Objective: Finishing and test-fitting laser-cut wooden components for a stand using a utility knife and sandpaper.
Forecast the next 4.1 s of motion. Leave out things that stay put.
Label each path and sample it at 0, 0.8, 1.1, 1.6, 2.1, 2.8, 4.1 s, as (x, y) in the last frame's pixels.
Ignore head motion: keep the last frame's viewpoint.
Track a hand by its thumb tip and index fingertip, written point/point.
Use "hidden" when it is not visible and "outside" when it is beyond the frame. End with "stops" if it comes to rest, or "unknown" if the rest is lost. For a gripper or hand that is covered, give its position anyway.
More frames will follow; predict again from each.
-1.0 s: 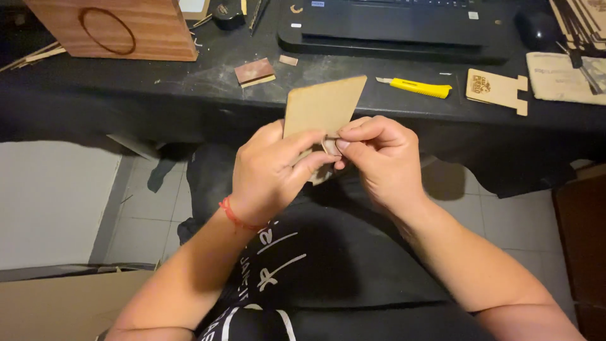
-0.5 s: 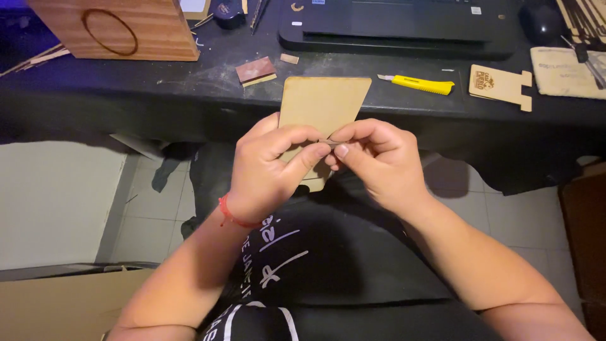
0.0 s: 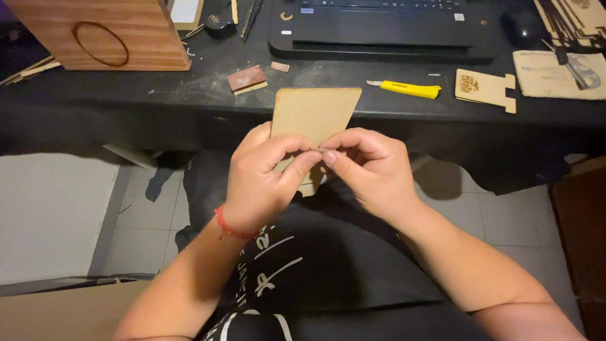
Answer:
large slotted plywood panel: (312, 129) (284, 125) (285, 124) (293, 128) (297, 129) (305, 123) (307, 136)
small folded sandpaper piece: (320, 150) (322, 175) (320, 175) (326, 177) (326, 178) (328, 174) hidden
left hand: (317, 150)/(313, 147) (274, 132)/(259, 79) (278, 131)/(246, 76) (286, 127)/(245, 75) (292, 129)/(257, 74) (300, 128)/(270, 62) (321, 146)/(321, 116)
right hand: (325, 154)/(323, 144) (332, 170)/(324, 176) (334, 171)/(327, 173) (334, 171)/(329, 176) (327, 175)/(328, 174) (334, 172)/(331, 169) (331, 177)/(324, 176)

